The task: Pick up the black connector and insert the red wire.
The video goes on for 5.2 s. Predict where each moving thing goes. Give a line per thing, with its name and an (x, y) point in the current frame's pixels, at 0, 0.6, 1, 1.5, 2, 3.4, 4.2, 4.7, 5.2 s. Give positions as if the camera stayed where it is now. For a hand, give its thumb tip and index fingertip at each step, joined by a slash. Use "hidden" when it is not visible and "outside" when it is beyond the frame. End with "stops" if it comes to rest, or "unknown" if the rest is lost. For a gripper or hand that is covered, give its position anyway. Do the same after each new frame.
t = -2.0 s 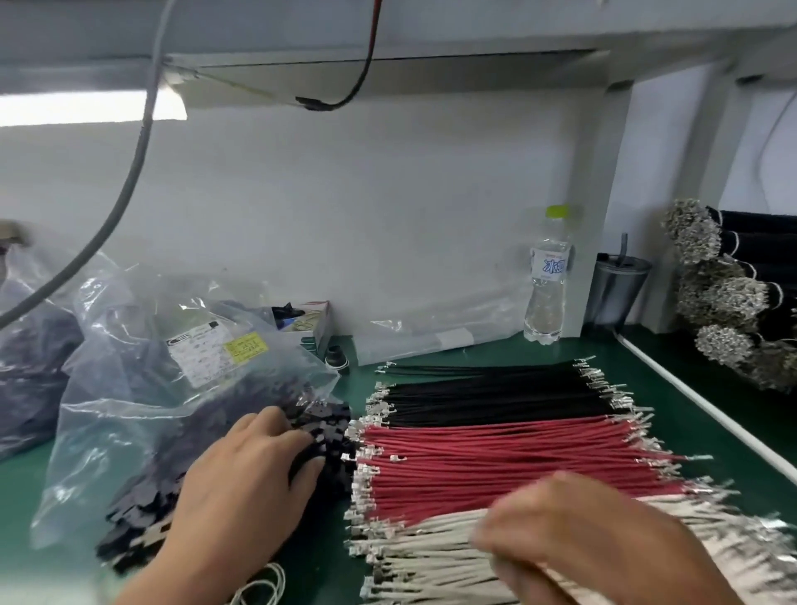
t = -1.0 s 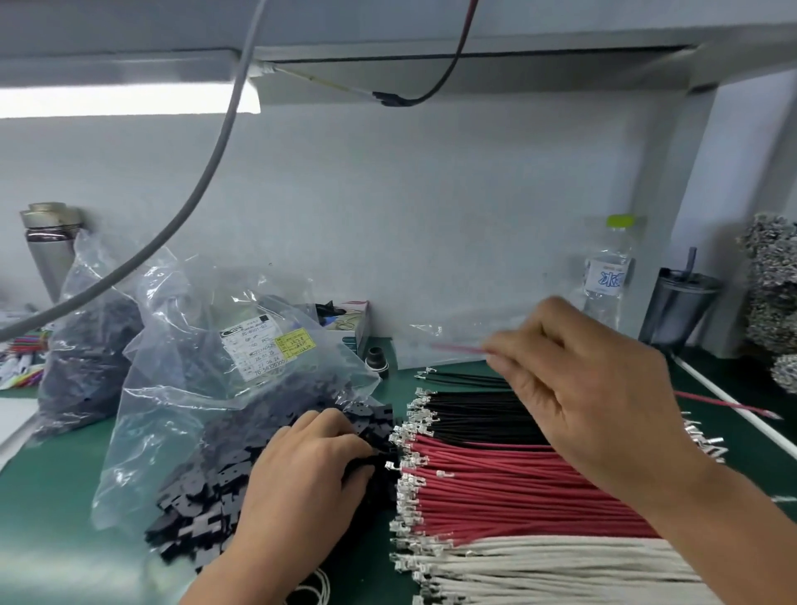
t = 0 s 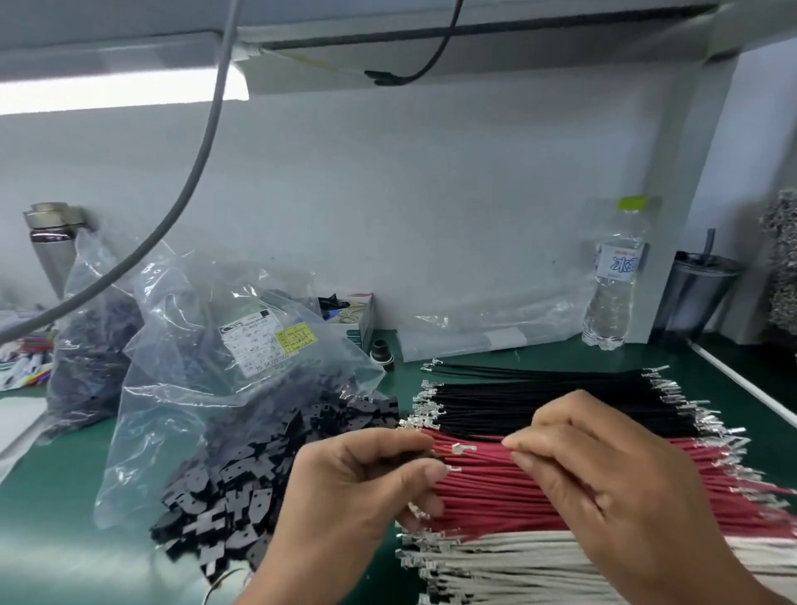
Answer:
black plastic connector: (401, 462) (433, 477) (442, 487) (404, 454) (390, 443) (420, 463) (431, 478) (437, 488) (438, 486)
red wire: (635, 468) (631, 493) (639, 519) (646, 489) (584, 457) stops
black wire: hidden hidden hidden hidden (560, 408) (623, 454) (632, 491) (639, 502) (626, 497)
left hand: (440, 483)/(440, 446) (448, 502)/(453, 462) (452, 506)/(456, 474) (414, 466)/(422, 445) (401, 458)/(407, 436) (434, 480)/(439, 454) (447, 494)/(450, 467) (449, 511)/(453, 479) (448, 506)/(452, 477)
right hand: (522, 446)/(509, 448) (509, 464)/(504, 472) (511, 480)/(506, 487) (527, 445)/(521, 454) (479, 406)/(475, 403) (500, 463)/(494, 458) (507, 486)/(485, 470) (505, 490)/(484, 476) (486, 478)/(476, 475)

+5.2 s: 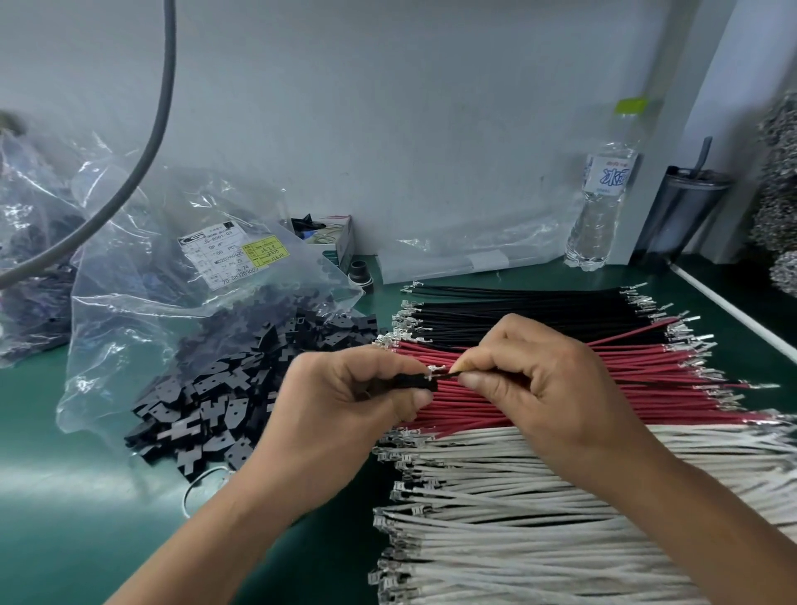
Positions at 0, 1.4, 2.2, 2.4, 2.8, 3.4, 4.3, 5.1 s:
black plastic connector: (413, 382) hidden (403, 358) (406, 369) (415, 367) (410, 368) (401, 369) (411, 372)
red wire: (567, 348) (618, 362) (608, 375) (644, 380) (632, 416) (639, 416) (609, 413) (629, 418)
black wire: (598, 384) (594, 363) (611, 402) (636, 442) (630, 407) (639, 420) (617, 419) (631, 425)
white wire: hidden hidden hidden hidden hidden hidden (609, 503) (645, 443)
left hand: (423, 399)/(428, 374) (386, 346)/(394, 331) (399, 350)/(419, 350) (406, 360)/(420, 362) (413, 357)/(421, 357) (435, 379)/(432, 349) (420, 386)/(422, 374) (428, 396)/(427, 372)
right hand: (462, 375)/(452, 373) (485, 349)/(479, 350) (481, 348)/(468, 344) (489, 356)/(474, 362) (463, 365)/(458, 371) (459, 360)/(458, 365) (428, 494)/(443, 471) (487, 383)/(478, 392)

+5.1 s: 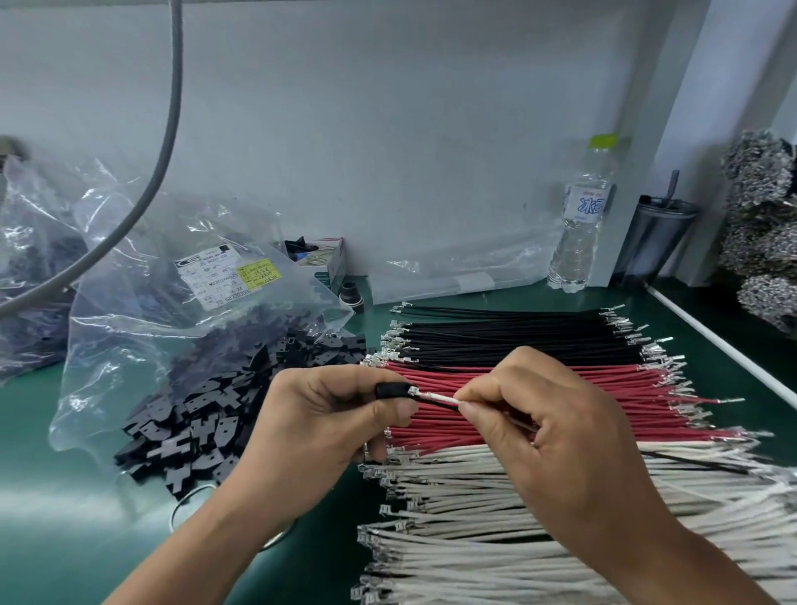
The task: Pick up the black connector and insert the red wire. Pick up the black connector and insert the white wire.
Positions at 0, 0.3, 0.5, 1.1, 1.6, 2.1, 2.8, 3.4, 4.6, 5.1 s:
black plastic connector: (392, 390) (397, 399) (406, 414) (394, 379) (584, 244) (697, 374) stops
red wire: (585, 433) (591, 436) (598, 443) (571, 415) (768, 278) outside (737, 387) stops
black wire: (585, 439) (590, 450) (595, 460) (581, 427) (752, 289) outside outside outside hidden hidden
white wire: (598, 455) (605, 452) (611, 449) (577, 413) (768, 274) outside (737, 382) stops
black plastic connector: hidden hidden hidden hidden hidden hidden hidden (314, 367) (386, 388) (394, 399)
black wire: hidden hidden hidden hidden hidden hidden (528, 344) (553, 302) (573, 393) (573, 399)
left hand: (409, 414)/(410, 391) (426, 419)/(417, 405) (430, 433)/(431, 424) (410, 405)/(413, 391) (340, 427)/(343, 410) (319, 447)/(313, 420) (336, 399)/(322, 398) (321, 379)/(321, 371) (402, 407)/(399, 378) (411, 422)/(413, 392)
right hand: (465, 402)/(458, 410) (465, 398)/(460, 409) (457, 405)/(451, 414) (463, 380)/(464, 373) (752, 288)/(730, 290) outside (453, 347)/(448, 341) (477, 286)/(454, 281) (463, 380)/(452, 377) (454, 392)/(446, 393)

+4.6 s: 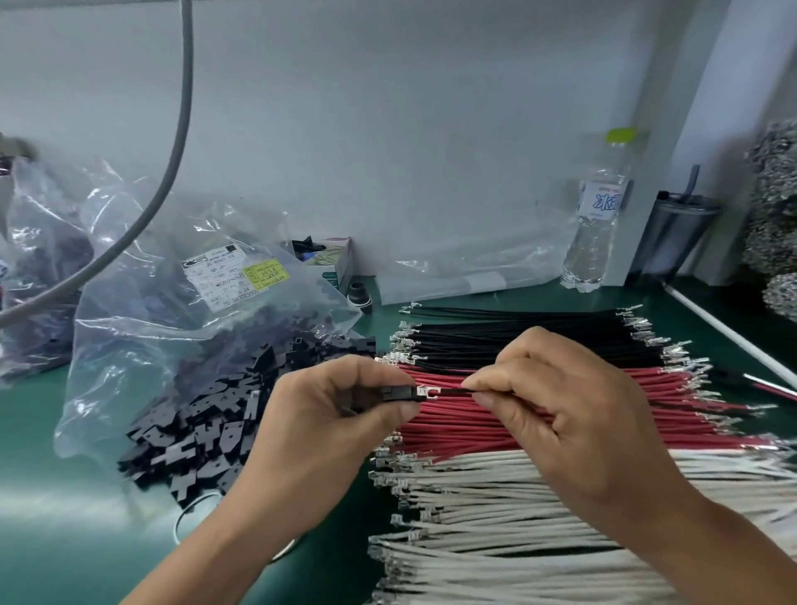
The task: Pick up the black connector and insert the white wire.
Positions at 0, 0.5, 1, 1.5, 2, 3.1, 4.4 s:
black plastic connector: (398, 393) (406, 405) (417, 412) (411, 406) (368, 366) (384, 370) (405, 397)
black wire: (598, 399) (598, 406) (602, 419) (591, 415) (559, 365) (573, 393) (602, 427)
red wire: hidden hidden hidden hidden (573, 408) (593, 390) (608, 416)
left hand: (415, 413)/(412, 382) (425, 429)/(427, 398) (432, 428)/(434, 401) (425, 421)/(427, 396) (385, 377)/(382, 354) (378, 373)/(397, 371) (417, 416)/(427, 384)
right hand: (480, 385)/(467, 381) (470, 397)/(461, 399) (465, 404)/(457, 403) (449, 393)/(450, 398) (436, 425)/(436, 413) (482, 376)/(467, 372) (478, 391)/(470, 396)

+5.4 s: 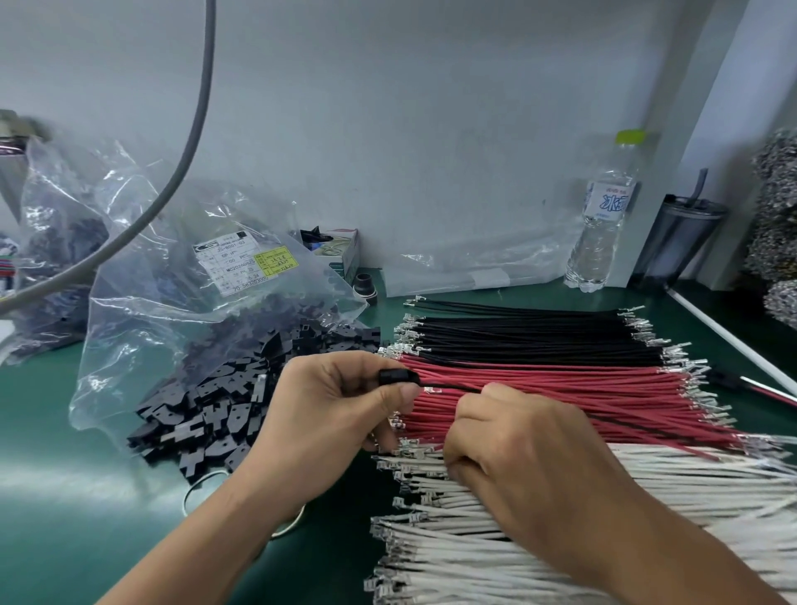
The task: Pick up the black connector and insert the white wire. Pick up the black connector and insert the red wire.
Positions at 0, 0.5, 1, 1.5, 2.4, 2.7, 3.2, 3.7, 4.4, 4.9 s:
black plastic connector: (397, 377) (399, 376) (411, 388) (410, 403) (372, 317) (640, 172) (688, 284) (726, 373) stops
black wire: (585, 418) (588, 416) (602, 427) (602, 439) (592, 352) outside outside outside hidden hidden
red wire: (585, 415) (598, 411) (612, 420) (610, 428) hidden outside outside outside stops
white wire: (585, 480) (613, 430) (629, 417) (618, 435) hidden outside outside outside stops
black plastic connector: hidden hidden hidden hidden hidden hidden hidden hidden (374, 367) (395, 382)
black wire: hidden hidden hidden hidden hidden hidden hidden (541, 347) (598, 377) (600, 387)
left hand: (416, 391)/(413, 384) (415, 395)/(417, 377) (426, 409)/(428, 391) (431, 423)/(432, 408) (374, 346)/(378, 314) (358, 363)/(363, 328) (376, 390)/(369, 366) (364, 387)/(369, 381) (364, 355)/(380, 344) (413, 397)/(419, 371)
right hand: (445, 469)/(460, 481) (472, 388)/(464, 389) (479, 382)/(473, 384) (452, 404)/(451, 405) (514, 336)/(499, 315) outside (742, 378)/(729, 366) (455, 352)/(451, 345) (490, 367)/(480, 368) (493, 361)/(475, 353)

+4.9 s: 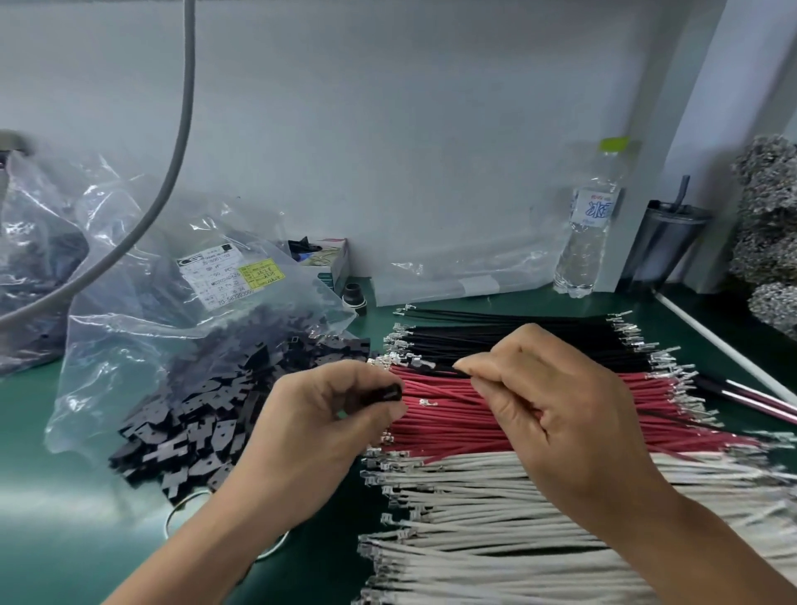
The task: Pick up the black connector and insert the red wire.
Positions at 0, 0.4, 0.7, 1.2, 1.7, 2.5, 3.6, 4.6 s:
black plastic connector: (381, 395) (392, 400) (393, 400) (394, 408) (402, 403) (364, 367) (373, 370) (387, 391)
black wire: (585, 397) (583, 414) (588, 412) (590, 421) (590, 426) (556, 377) (556, 393) (581, 424)
red wire: hidden hidden hidden hidden hidden (545, 397) (569, 394) (594, 414)
left hand: (400, 410)/(405, 384) (406, 417)/(407, 391) (407, 417)/(414, 388) (410, 421)/(420, 398) (412, 428)/(411, 400) (375, 369)/(370, 346) (372, 365)/(385, 366) (391, 383)/(404, 389)
right hand: (479, 373)/(462, 365) (466, 388)/(451, 396) (466, 386)/(458, 396) (453, 394)/(446, 403) (446, 397)/(446, 403) (415, 386)/(416, 378) (457, 377)/(443, 363) (473, 390)/(461, 372)

